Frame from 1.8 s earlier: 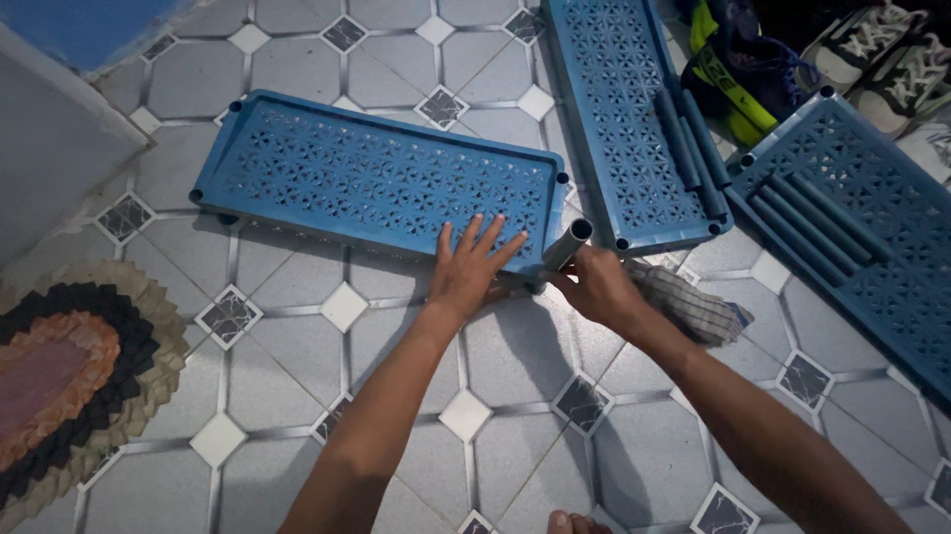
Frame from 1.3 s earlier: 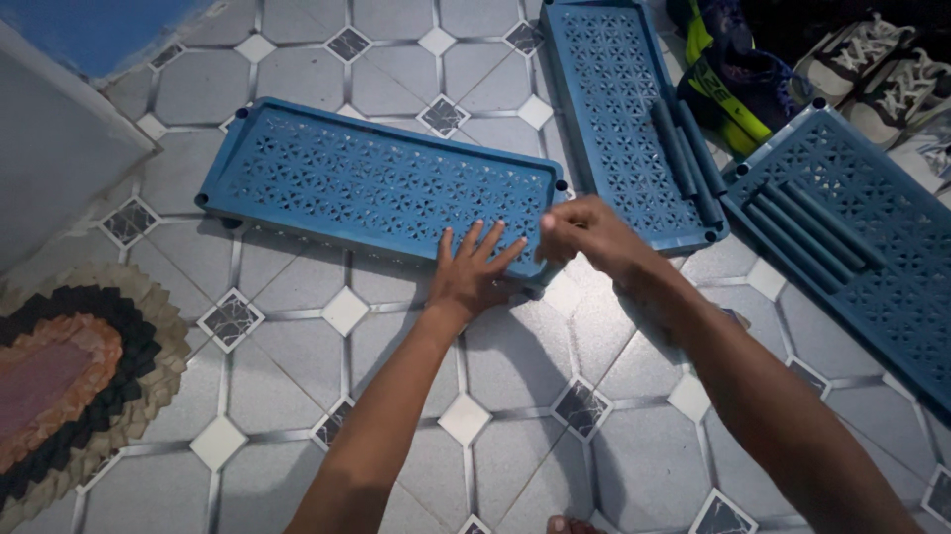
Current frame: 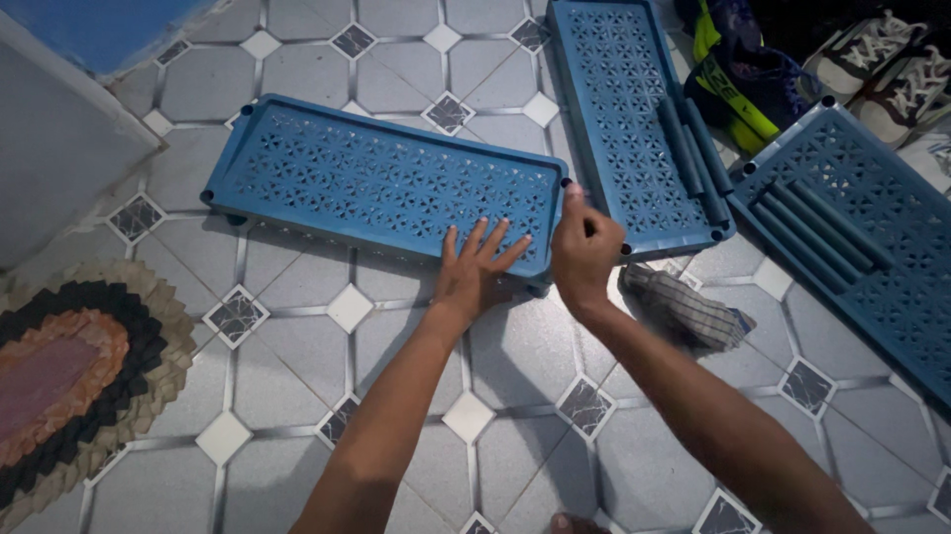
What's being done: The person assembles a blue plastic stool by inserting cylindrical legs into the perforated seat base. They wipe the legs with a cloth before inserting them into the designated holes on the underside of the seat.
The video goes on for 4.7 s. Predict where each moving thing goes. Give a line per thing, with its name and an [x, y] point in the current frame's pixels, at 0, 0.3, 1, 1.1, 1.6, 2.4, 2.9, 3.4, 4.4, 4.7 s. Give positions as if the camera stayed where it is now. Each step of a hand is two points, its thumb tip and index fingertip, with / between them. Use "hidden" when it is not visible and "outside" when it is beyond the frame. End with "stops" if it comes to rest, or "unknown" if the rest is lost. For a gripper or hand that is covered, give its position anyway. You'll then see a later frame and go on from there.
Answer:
right hand: [570, 194]/[556, 242] [541, 221]/[546, 237] [572, 190]/[556, 243] [562, 193]/[555, 241] [557, 200]/[570, 250] [567, 190]/[573, 242] [573, 185]/[559, 231] [563, 196]/[564, 249] [572, 198]/[566, 246] [573, 194]/[563, 237]

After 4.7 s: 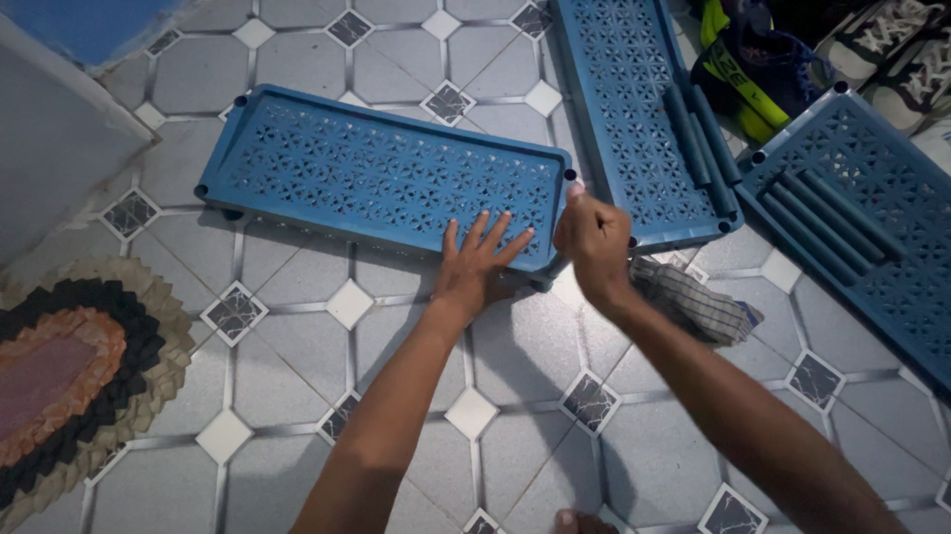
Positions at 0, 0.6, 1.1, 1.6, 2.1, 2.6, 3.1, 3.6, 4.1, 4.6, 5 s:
blue perforated plastic panel: [386, 178] [386, 178] [386, 178] [386, 178] [386, 178] [386, 178] [386, 178] [386, 178] [386, 178] [405, 179] [453, 143]
blue plastic tube leg: [569, 251] [569, 251] [568, 252] [571, 252] [572, 250] [568, 250] [568, 250] [568, 249] [401, 256] stops
left hand: [521, 294]/[533, 229] [522, 292]/[533, 229] [522, 298]/[534, 230] [516, 294]/[533, 230] [519, 297]/[532, 233] [516, 293]/[533, 227] [518, 290]/[534, 228] [518, 292]/[534, 228] [507, 274]/[486, 240] [476, 257]/[459, 253] [453, 227]/[450, 224]
right hand: [580, 189]/[569, 233] [581, 196]/[574, 245] [562, 231]/[564, 239] [570, 198]/[567, 239] [557, 266]/[536, 213] [555, 205]/[565, 250] [567, 195]/[557, 237] [559, 199]/[557, 231] [596, 220]/[600, 201] [555, 225]/[554, 220] [548, 249]/[532, 253]

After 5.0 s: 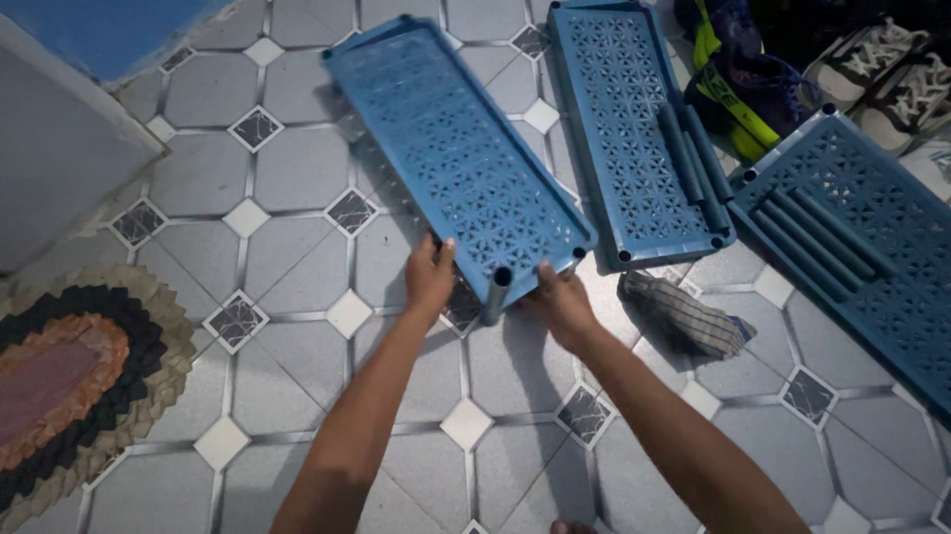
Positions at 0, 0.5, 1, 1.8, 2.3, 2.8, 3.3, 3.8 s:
blue perforated plastic panel: [455, 160] [474, 154] [476, 153] [487, 139] stops
blue plastic tube leg: [681, 154] [681, 154] [681, 154] [681, 154] [681, 154] [697, 132] [667, 139] [568, 248]
left hand: [453, 241]/[451, 238] [423, 266]/[421, 244] [470, 302]/[454, 297] [452, 219]/[416, 193] [558, 294]/[548, 226] [565, 289]/[546, 220] [562, 266]/[539, 221] [573, 225]/[570, 215]
right hand: [546, 263]/[530, 266] [555, 267]/[545, 288] [572, 263]/[572, 249] [586, 274]/[578, 261] [681, 226]/[689, 207] [688, 201]/[695, 175] [674, 199]/[677, 193] [587, 316]/[589, 300]

